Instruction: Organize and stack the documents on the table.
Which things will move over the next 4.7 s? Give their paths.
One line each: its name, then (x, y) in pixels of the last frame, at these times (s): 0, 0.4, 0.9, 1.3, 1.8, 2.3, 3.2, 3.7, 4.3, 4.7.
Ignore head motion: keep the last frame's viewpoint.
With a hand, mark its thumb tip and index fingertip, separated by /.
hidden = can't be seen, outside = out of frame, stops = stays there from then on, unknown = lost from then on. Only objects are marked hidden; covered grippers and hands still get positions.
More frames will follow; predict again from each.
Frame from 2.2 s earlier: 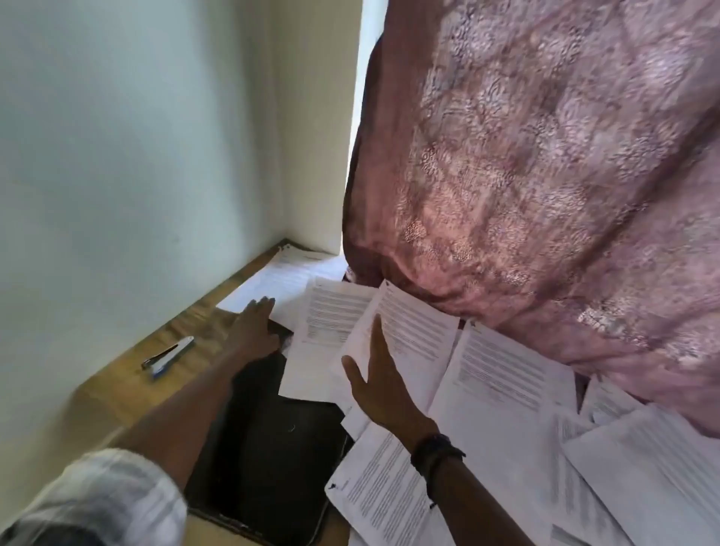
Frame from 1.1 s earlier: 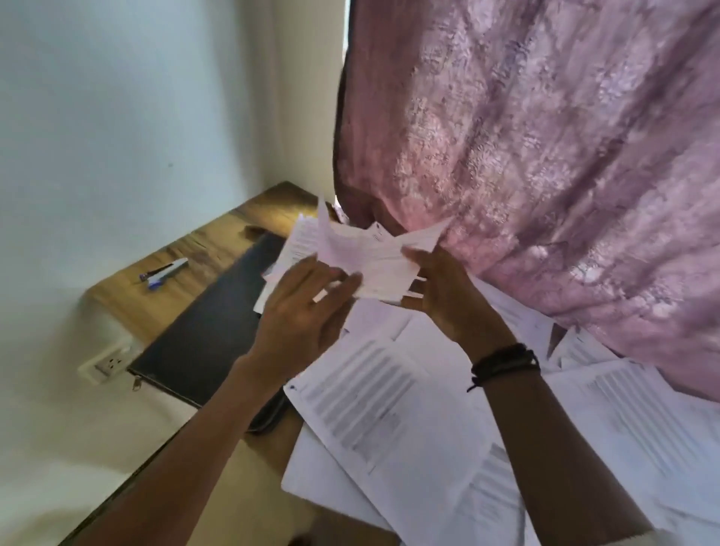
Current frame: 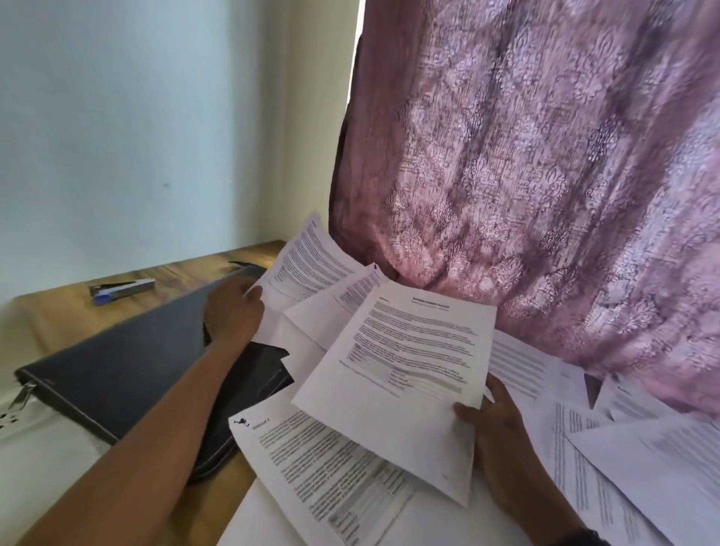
printed report sheet / gathered stack: (405, 377) (424, 366) (466, 352) (501, 341) (467, 376) (457, 361) (483, 325) (397, 282) (322, 259) (356, 260)
printed paper sheet: (304, 272) (287, 238) (455, 253) (446, 406) (419, 462) hidden hidden hidden hidden hidden
printed paper sheet: (341, 306) (341, 306) (341, 306) (341, 306) (341, 306) (341, 306) (341, 306) (341, 306) (341, 306) (404, 347)
left hand: (251, 287)/(256, 292) (222, 250)/(218, 248) (372, 264)/(373, 262) (429, 343)/(439, 335) (425, 337)/(434, 338) (420, 335)/(428, 318) (478, 322)/(475, 297) (393, 305)/(392, 305) (348, 295)/(358, 284) (359, 291)/(366, 290)

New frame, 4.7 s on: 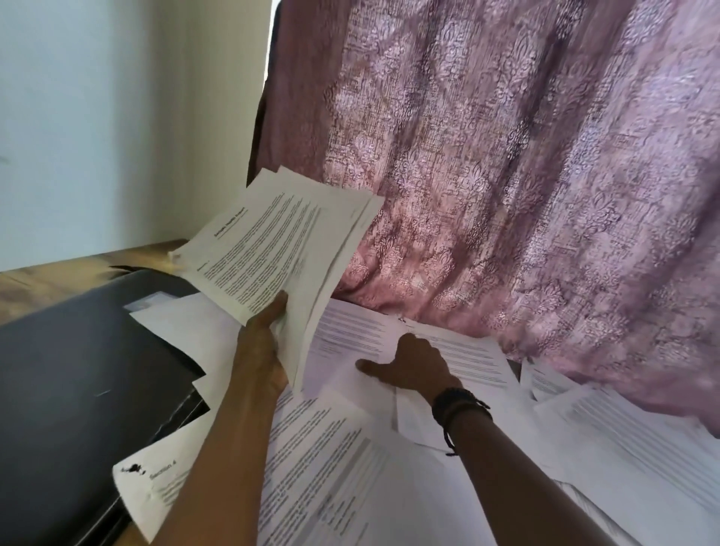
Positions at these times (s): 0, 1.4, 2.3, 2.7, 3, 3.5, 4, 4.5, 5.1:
printed report sheet / gathered stack: (281, 259) (459, 360) (507, 331) (497, 332) (488, 328) (387, 292) (399, 301) (427, 321) (460, 351)
printed paper sheet: (349, 355) (576, 390) hidden hidden hidden hidden hidden hidden hidden
printed paper sheet: (472, 383) (472, 383) (472, 383) (472, 383) (472, 383) (472, 383) (472, 383) (480, 433) (574, 316)
left hand: (288, 294)/(296, 292) (428, 338)/(418, 321) (455, 344)/(446, 313) (449, 338)/(446, 319) (427, 326)/(436, 308) (373, 319)/(383, 315) (371, 315)/(378, 306) (395, 322)/(392, 305) (418, 336)/(418, 327)
right hand: (359, 362)/(396, 358) (579, 392)/(584, 342) (561, 395)/(588, 367) (546, 410)/(567, 371) (552, 404)/(562, 376) (592, 416)/(600, 412) (498, 458)/(535, 428) (543, 456)/(540, 464) (605, 415)/(598, 389)

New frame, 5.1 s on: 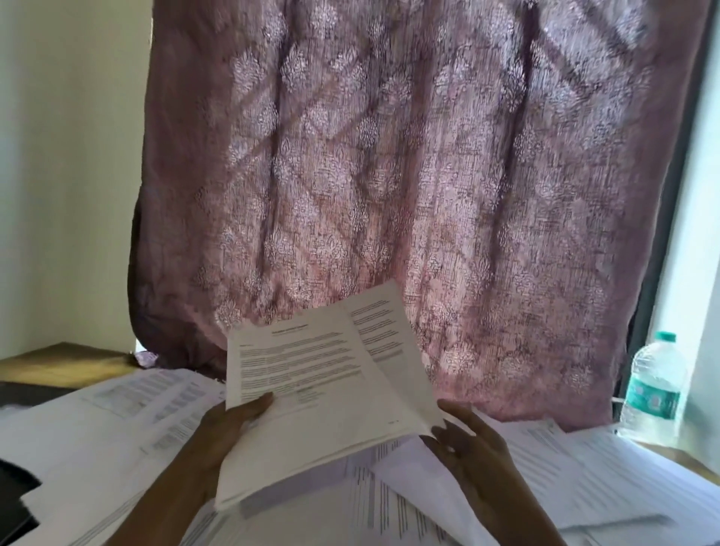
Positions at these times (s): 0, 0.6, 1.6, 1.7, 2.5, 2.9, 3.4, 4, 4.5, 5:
printed report sheet / gathered stack: (315, 400) (330, 348) (353, 405) (357, 409) (349, 409) (348, 416) (357, 414) (328, 400) (357, 399) (370, 389)
printed paper sheet: (518, 467) (518, 467) (518, 467) (518, 467) (495, 436) (474, 418) hidden hidden hidden hidden
left hand: (274, 394)/(275, 385) (300, 379)/(291, 363) (317, 400)/(318, 385) (321, 403)/(322, 390) (309, 398)/(312, 389) (311, 400)/(315, 396) (328, 400)/(323, 385) (283, 383)/(289, 366) (257, 372)/(280, 355) (275, 395)/(276, 381)
right hand: (432, 429)/(432, 408) (404, 435)/(405, 415) (509, 478)/(572, 474) (504, 492)/(564, 477) (546, 430)/(535, 411) (495, 417)/(487, 391) (441, 401)/(414, 396) (458, 399)/(413, 411) (434, 450)/(427, 417) (451, 423)/(470, 392)

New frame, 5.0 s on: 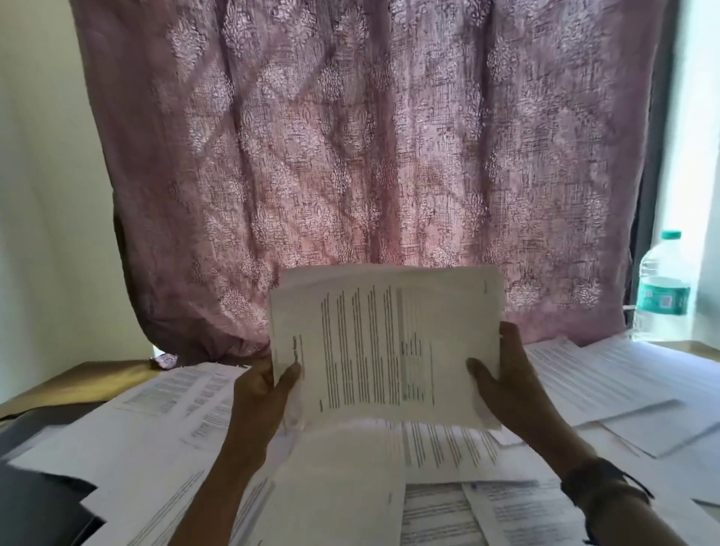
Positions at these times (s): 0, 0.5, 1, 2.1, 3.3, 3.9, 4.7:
printed report sheet / gathered stack: (385, 343) (384, 353) (378, 354) (346, 397) (365, 419) (407, 520) outside
left hand: (294, 367)/(292, 354) (302, 397)/(299, 381) (293, 380)/(301, 374) (249, 382)/(255, 380) (267, 377)/(284, 376) (314, 395)/(332, 404) (336, 402)/(356, 416)
right hand: (468, 358)/(482, 326) (458, 393)/(470, 365) (456, 395)/(458, 366) (424, 440)/(408, 408) (468, 391)/(457, 394) (444, 393)/(424, 405) (445, 397)/(436, 408)

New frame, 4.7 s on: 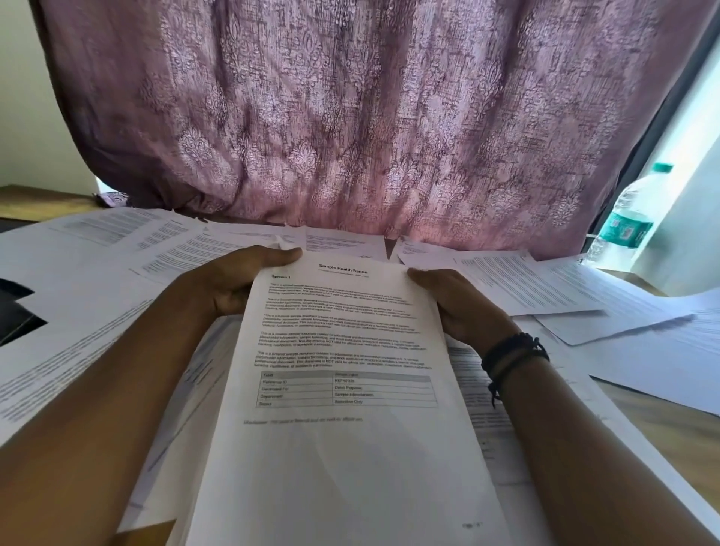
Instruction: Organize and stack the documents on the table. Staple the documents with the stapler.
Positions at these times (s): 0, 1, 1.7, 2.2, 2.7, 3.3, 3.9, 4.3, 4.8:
printed report sheet / gathered stack: (343, 394) (358, 252) (356, 219) (355, 269) (344, 353) (322, 348) stops
small silver and blue stapler: hidden hidden hidden hidden hidden outside outside outside (369, 443)
left hand: (301, 256)/(318, 273) (277, 215)/(282, 211) (266, 238)/(258, 224) (248, 239)/(253, 228) (216, 348)/(198, 332) outside outside outside (223, 326)/(218, 338)
right hand: (408, 273)/(396, 283) (440, 262)/(458, 228) (422, 276)/(440, 253) (451, 288)/(448, 280) (477, 395)/(508, 372) outside/(32, 258) outside outside (359, 454)/(363, 442)

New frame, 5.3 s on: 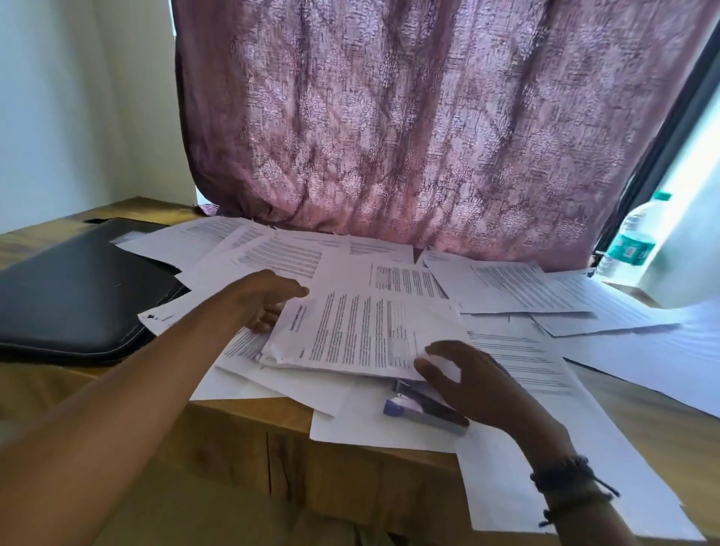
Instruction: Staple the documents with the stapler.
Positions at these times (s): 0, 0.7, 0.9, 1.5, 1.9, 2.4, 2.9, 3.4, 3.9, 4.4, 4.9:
printed report sheet / gathered stack: (366, 334) (393, 272) (407, 250) (409, 314) (397, 315) (400, 322) (410, 324) (416, 322) stops
small silver and blue stapler: (425, 408) (425, 408) (425, 408) (425, 408) (425, 408) (418, 406) (367, 391) (375, 377) (375, 369) (373, 360) (370, 371)
left hand: (309, 293)/(294, 302) (323, 220)/(326, 217) (324, 215)/(321, 207) (314, 276)/(316, 283) (320, 326)/(316, 317) (327, 342)/(333, 322) (341, 346)/(348, 322) (348, 343)/(353, 317) (352, 345)/(353, 316) (356, 344)/(352, 315) (357, 318)/(356, 316)
right hand: (412, 364)/(421, 353) (473, 307)/(480, 290) (494, 282)/(503, 262) (483, 313)/(495, 302) (484, 336)/(483, 332) (396, 421)/(409, 383) (362, 360)/(346, 377) (375, 329)/(345, 357) (377, 325)/(353, 354) (370, 313)/(350, 336) (364, 326)/(361, 331)

